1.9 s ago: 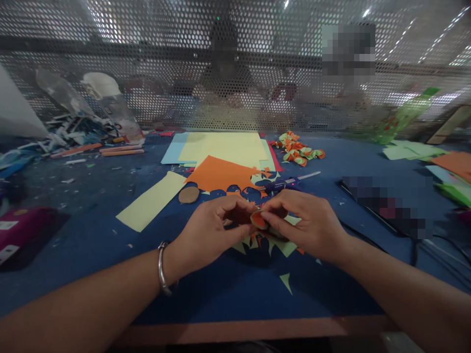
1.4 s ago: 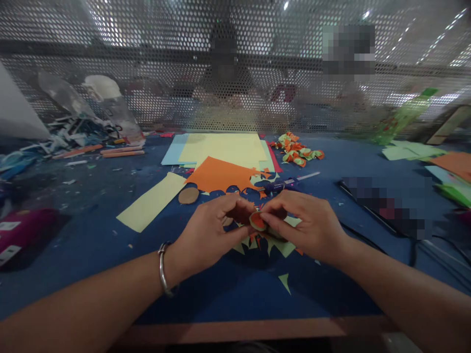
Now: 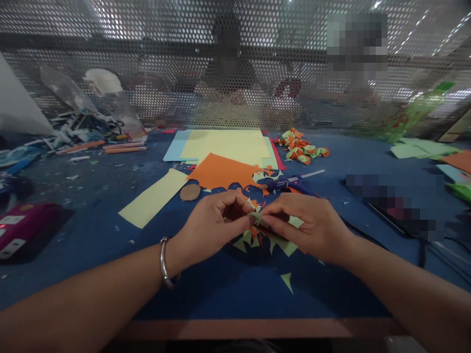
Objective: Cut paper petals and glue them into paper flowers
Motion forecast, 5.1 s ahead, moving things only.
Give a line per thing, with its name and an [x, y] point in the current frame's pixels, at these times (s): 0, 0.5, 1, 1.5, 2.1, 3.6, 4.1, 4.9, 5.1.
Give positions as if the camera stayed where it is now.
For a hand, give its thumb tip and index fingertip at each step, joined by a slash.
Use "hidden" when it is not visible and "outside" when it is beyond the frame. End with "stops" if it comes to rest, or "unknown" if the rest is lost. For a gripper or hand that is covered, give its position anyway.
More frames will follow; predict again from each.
green and orange paper petal: [256, 218] [257, 214] [258, 211] [256, 210] [255, 211] [255, 219] [255, 224] [250, 222] [245, 217]
left hand: [257, 217]/[249, 218] [257, 218]/[249, 223] [257, 208]/[253, 212] [254, 205]/[251, 211] [255, 209]/[254, 206] [262, 227]/[257, 205] [263, 241]/[258, 212] [251, 219]/[246, 211] [246, 209]/[239, 206]
right hand: [266, 219]/[262, 223] [266, 212]/[265, 218] [268, 211]/[266, 215] [261, 220]/[260, 214] [260, 221]/[258, 215] [264, 219]/[264, 224] [264, 223]/[262, 223] [265, 222]/[263, 213] [290, 189]/[294, 185]

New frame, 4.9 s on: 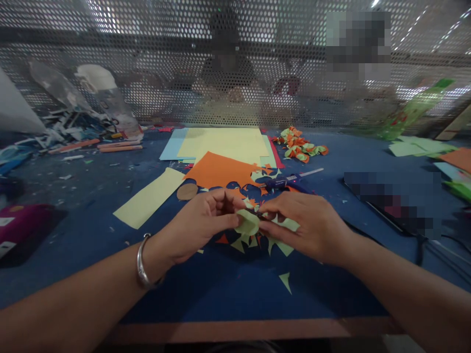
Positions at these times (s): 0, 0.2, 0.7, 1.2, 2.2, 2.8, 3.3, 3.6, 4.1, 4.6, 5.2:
green and orange paper petal: [248, 222] [243, 217] [239, 214] [237, 216] [240, 217] [241, 219] [240, 219] [240, 220] [239, 220] [239, 220] [239, 215]
blue hot glue gun: [283, 181] [283, 181] [283, 183] [277, 179] [270, 184] [271, 185] [271, 184] [271, 185] [273, 184] [273, 183] [278, 180]
left hand: [248, 219]/[244, 210] [244, 208]/[237, 205] [238, 207]/[233, 204] [234, 210]/[232, 207] [238, 212]/[238, 202] [239, 213]/[238, 205] [238, 213]/[237, 204] [239, 213]/[237, 205] [239, 211]/[237, 204] [239, 212]/[239, 204] [239, 207]/[237, 201]
right hand: [263, 222]/[261, 212] [288, 188]/[293, 183] [289, 191]/[299, 182] [293, 189]/[301, 181] [289, 194]/[296, 191] [288, 195]/[296, 195] [287, 195]/[295, 194] [288, 195]/[297, 195] [288, 195]/[297, 194] [289, 194]/[298, 193] [289, 190]/[300, 189]

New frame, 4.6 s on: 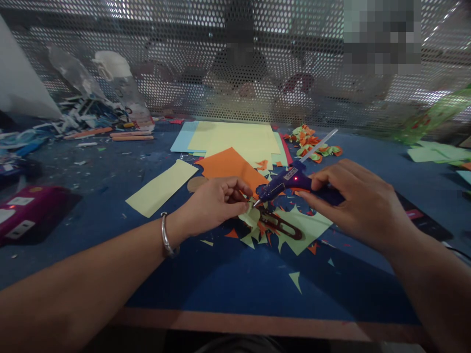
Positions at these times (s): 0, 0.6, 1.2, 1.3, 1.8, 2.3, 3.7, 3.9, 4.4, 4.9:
green and orange paper petal: [250, 215] [251, 210] [251, 192] [251, 189] [255, 191] [262, 200] [267, 203] stops
blue hot glue gun: [289, 179] [293, 177] [301, 171] [300, 173] [298, 182] stops
left hand: [251, 207]/[251, 199] [252, 202]/[249, 195] [245, 190]/[241, 187] [245, 191]/[242, 187] [249, 194]/[243, 189] [260, 198]/[251, 196] [271, 204]/[258, 201] [270, 202]/[258, 199] [272, 215]/[261, 203] [272, 218]/[259, 203]
right hand: [304, 192]/[314, 192] [305, 188]/[317, 188] [312, 178]/[328, 178] [311, 179]/[327, 179] [303, 187]/[317, 185] [274, 207]/[273, 204] [276, 209]/[273, 216] [275, 209]/[274, 213] [275, 209]/[275, 214] [273, 212]/[275, 218]

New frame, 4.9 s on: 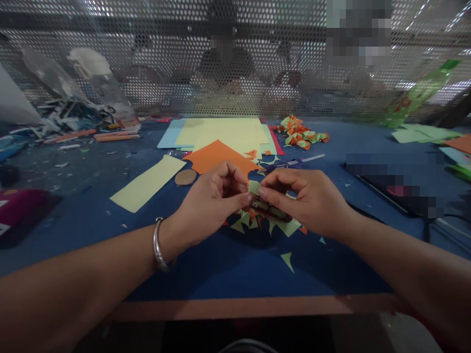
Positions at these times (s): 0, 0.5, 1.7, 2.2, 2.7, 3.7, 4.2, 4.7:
green and orange paper petal: [254, 188] [255, 188] [248, 237] stops
dark red thread snips: [269, 209] [269, 209] [261, 204] [265, 202] [279, 170] [287, 186] [286, 185] [280, 178]
long pale yellow paper strip: [148, 183] [148, 183] [148, 183] [148, 183] [148, 183] [148, 183] [147, 184] [138, 172]
left hand: [257, 198]/[244, 185] [246, 185]/[240, 173] [222, 183]/[224, 178] [222, 183]/[219, 178] [234, 196]/[230, 189] [183, 164]/[180, 159] [178, 169]/[159, 155] [157, 153]/[152, 152]
right hand: [258, 192]/[262, 200] [260, 192]/[263, 199] [265, 210]/[272, 211] [270, 212]/[267, 203] [284, 182]/[283, 177] [286, 199]/[293, 198] [285, 196]/[292, 196] [275, 183]/[284, 186]

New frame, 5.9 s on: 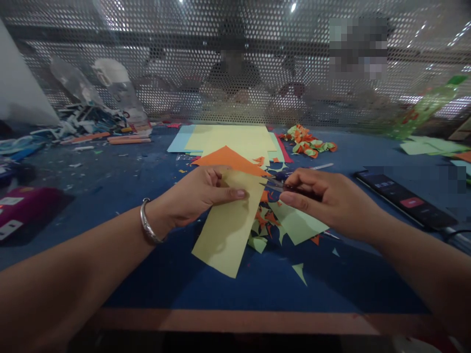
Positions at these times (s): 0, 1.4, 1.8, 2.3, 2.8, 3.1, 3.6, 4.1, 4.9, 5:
dark red thread snips: [286, 189] [279, 196] [279, 196] [280, 195] [280, 194] [280, 193] [279, 194] [278, 195] stops
long pale yellow paper strip: [230, 222] [228, 233] [227, 234] [227, 234] [229, 235] [230, 237] [227, 240] [227, 246] [225, 254] [224, 255]
left hand: [253, 195]/[251, 191] [256, 205]/[251, 198] [258, 205]/[253, 200] [256, 205]/[253, 202] [257, 205]/[254, 202] [257, 200]/[254, 207] [258, 202]/[256, 208] [260, 206]/[258, 213] [260, 210]/[258, 217] [260, 210]/[258, 218]
right hand: [278, 195]/[288, 199] [275, 201]/[283, 205] [274, 201]/[283, 208] [276, 200]/[285, 208] [275, 199]/[285, 208] [276, 198]/[285, 209] [274, 200]/[285, 210] [272, 200]/[284, 213] stops

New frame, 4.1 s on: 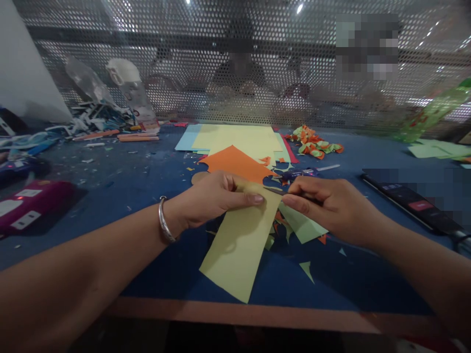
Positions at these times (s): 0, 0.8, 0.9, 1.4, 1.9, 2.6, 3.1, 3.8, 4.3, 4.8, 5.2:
long pale yellow paper strip: [241, 238] [240, 245] [240, 245] [239, 248] [240, 249] [240, 246] [244, 249] [241, 250] [242, 253] [241, 256] [241, 259]
left hand: [269, 203]/[266, 210] [269, 206]/[267, 214] [270, 207]/[267, 214] [270, 210]/[269, 217] [272, 212]/[270, 216] [269, 202]/[268, 211] [276, 204]/[274, 212] [278, 206]/[271, 214] [280, 208]/[270, 219] [277, 210]/[272, 220] [280, 212]/[270, 222]

